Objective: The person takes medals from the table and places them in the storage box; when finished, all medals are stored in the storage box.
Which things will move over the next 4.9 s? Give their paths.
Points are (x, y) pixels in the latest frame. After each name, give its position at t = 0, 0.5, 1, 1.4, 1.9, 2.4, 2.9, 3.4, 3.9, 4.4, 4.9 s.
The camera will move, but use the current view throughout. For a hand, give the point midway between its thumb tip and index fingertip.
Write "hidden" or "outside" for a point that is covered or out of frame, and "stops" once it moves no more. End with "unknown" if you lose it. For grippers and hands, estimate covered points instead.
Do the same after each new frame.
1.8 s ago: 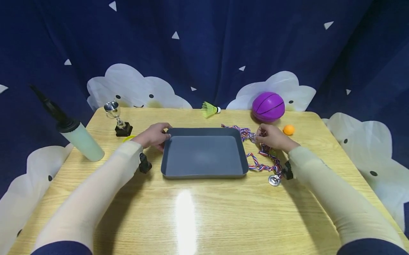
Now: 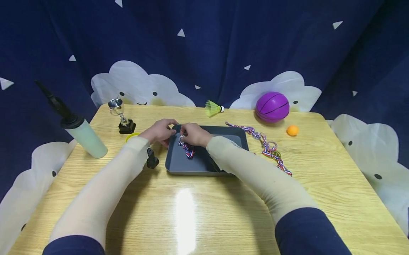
small silver medal with striped ribbon: (256, 135) (256, 135) (256, 135) (257, 134) (254, 131) (251, 120) (251, 97) (207, 133) (201, 144) stops
gold medal with striped ribbon: (272, 151) (272, 151) (272, 151) (272, 151) (272, 151) (255, 138) stops
right hand: (183, 138) (190, 128) (251, 122) (258, 137) (260, 130) (259, 118) (258, 94) (210, 118) (201, 135) (202, 134) (244, 126)

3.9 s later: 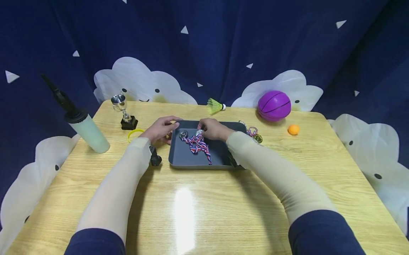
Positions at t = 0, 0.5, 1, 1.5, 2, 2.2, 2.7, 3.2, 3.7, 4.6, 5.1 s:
gold medal with striped ribbon: (255, 135) (255, 135) (255, 135) (255, 135) (259, 135) (260, 127) (239, 118) (213, 142) stops
right hand: (203, 132) (203, 132) (245, 125) (261, 139) (266, 137) (267, 125) (242, 107) (215, 135) (216, 136) (269, 140) (281, 164)

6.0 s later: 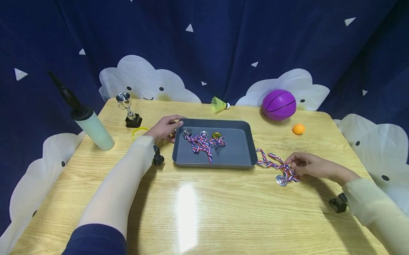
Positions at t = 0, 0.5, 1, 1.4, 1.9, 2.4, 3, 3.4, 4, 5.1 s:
bronze medal with striped ribbon: (284, 167) (282, 164) (281, 144) (277, 123) (239, 134) (228, 143) stops
large silver medal with striped ribbon: (282, 177) (282, 177) (282, 177) (282, 177) (282, 177) (282, 177) (282, 177) (282, 177) (278, 172) (271, 161)
right hand: (291, 168) (291, 170) (293, 145) (287, 118) (244, 120) (229, 134) (228, 135) (244, 125) (277, 171) (277, 161)

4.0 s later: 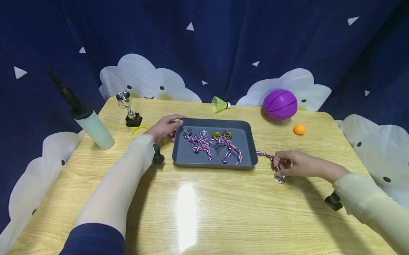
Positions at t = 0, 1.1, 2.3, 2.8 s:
large silver medal with striped ribbon: (279, 173) (273, 161) (243, 133) (239, 142)
right hand: (278, 171) (278, 162) (246, 126) (241, 134)

